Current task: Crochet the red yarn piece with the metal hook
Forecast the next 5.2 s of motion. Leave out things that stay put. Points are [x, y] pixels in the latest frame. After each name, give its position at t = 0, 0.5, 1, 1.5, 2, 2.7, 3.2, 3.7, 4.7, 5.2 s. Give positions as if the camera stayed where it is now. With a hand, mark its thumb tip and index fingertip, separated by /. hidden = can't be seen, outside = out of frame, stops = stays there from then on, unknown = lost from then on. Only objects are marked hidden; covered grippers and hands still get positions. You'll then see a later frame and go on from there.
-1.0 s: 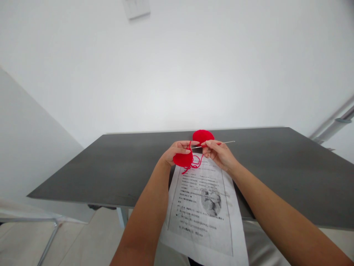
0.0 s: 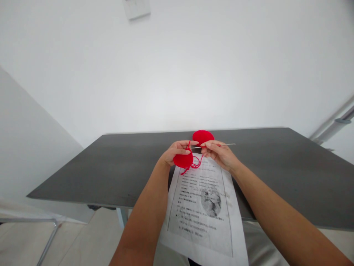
red crocheted piece: [183, 160] [182, 160] [180, 160] [182, 163] [180, 162] [186, 162] [188, 159] [193, 159] [195, 156] [194, 156]
left hand: [190, 153]/[196, 143] [188, 153]/[195, 144] [187, 154]/[195, 146] [190, 158]/[198, 150] [187, 156]/[196, 148] [194, 156]/[197, 151] [196, 154]/[198, 147] [200, 154]/[201, 145] [198, 151]/[199, 144] [196, 149]/[198, 144]
right hand: [206, 144]/[202, 145] [206, 144]/[203, 146] [207, 143]/[202, 146] [208, 140]/[204, 147] [209, 145]/[204, 147] [209, 140]/[204, 146] [207, 141]/[201, 145] [199, 149]/[201, 148] [201, 146]/[200, 145] [205, 144]/[205, 144]

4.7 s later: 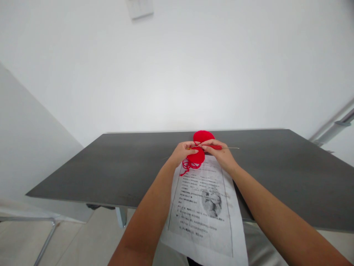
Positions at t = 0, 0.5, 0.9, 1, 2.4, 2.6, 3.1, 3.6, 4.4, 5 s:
metal crochet hook with red grip: [216, 148] [220, 145] [223, 145] [223, 145] [215, 151] [212, 152] [213, 151] [212, 152] [216, 151] [220, 148]
left hand: [200, 152]/[201, 144] [198, 149]/[199, 144] [197, 151]/[200, 145] [197, 151]/[200, 145] [192, 151]/[198, 148] [192, 151]/[198, 148] [191, 150]/[198, 147] [191, 148]/[198, 145] [193, 148]/[197, 142] [198, 147]/[197, 140]
right hand: [203, 147]/[202, 145] [207, 144]/[206, 144] [209, 145]/[209, 146] [209, 146]/[209, 146] [203, 149]/[200, 151] [201, 150]/[199, 152] [202, 149]/[199, 152] [201, 150]/[197, 152] [203, 147]/[200, 149] [204, 145]/[203, 146]

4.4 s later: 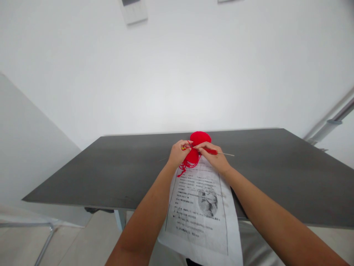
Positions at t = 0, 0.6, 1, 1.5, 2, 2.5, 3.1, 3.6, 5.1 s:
metal crochet hook with red grip: [211, 151] [215, 149] [214, 147] [217, 151] [218, 152] [217, 146] [217, 147] [219, 146] [206, 153]
left hand: [189, 149]/[193, 143] [194, 148]/[193, 141] [195, 151]/[195, 142] [197, 149]/[196, 141] [196, 148]/[197, 140] [194, 149]/[194, 141] [195, 151]/[195, 143] [195, 152]/[195, 145] [189, 149]/[193, 144]

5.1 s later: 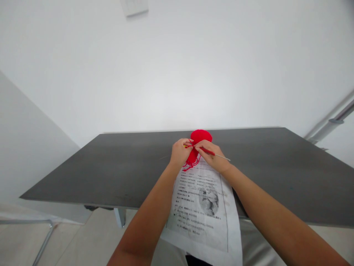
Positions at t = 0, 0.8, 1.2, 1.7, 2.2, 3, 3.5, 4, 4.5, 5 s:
metal crochet hook with red grip: [208, 151] [209, 153] [211, 152] [210, 151] [209, 151] [216, 154] [216, 154] [221, 145] stops
right hand: [198, 149]/[195, 151] [198, 149]/[195, 150] [198, 148]/[196, 150] [198, 147]/[195, 150] [198, 148]/[195, 150] [201, 150]/[196, 148] [202, 147]/[197, 145] [204, 142]/[201, 142] [207, 143]/[206, 144] [206, 143]/[204, 145]

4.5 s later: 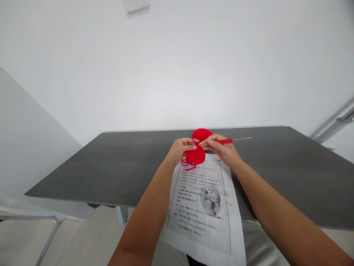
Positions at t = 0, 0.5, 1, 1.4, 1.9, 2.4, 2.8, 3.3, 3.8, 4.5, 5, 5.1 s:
red crocheted piece: [195, 155] [195, 155] [194, 157] [194, 154] [191, 149] [190, 149] [190, 149] [192, 153] [189, 153] [187, 155] stops
metal crochet hook with red grip: [225, 141] [224, 142] [216, 147] [214, 153] [210, 151] [205, 152] [204, 153] [211, 150] stops
left hand: [198, 148]/[198, 142] [197, 149]/[198, 142] [196, 150]/[197, 143] [196, 145]/[197, 137] [193, 141]/[192, 133] [192, 141]/[191, 136] [193, 141]/[191, 135] [194, 145]/[195, 141] [191, 146]/[192, 141] [191, 149]/[190, 147] stops
right hand: [208, 141]/[207, 142] [207, 142]/[205, 144] [201, 147]/[199, 150] [201, 149]/[197, 148] [201, 149]/[195, 143] [198, 149]/[193, 144] [197, 149]/[193, 144] [201, 146]/[199, 147] [200, 146]/[198, 148] [200, 148]/[199, 151] stops

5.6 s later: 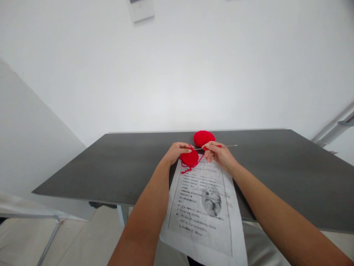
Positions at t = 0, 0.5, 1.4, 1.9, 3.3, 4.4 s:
metal crochet hook with red grip: [214, 147] [214, 146] [213, 149] [214, 150] [209, 153] [214, 149]
left hand: [193, 152]/[193, 149] [197, 151]/[197, 147] [199, 152]/[200, 145] [195, 145]/[196, 142] stops
right hand: [205, 145]/[206, 149] [206, 142]/[204, 146] [202, 146]/[200, 148] [202, 145]/[201, 147] [199, 149]/[197, 146] [202, 144]/[201, 147]

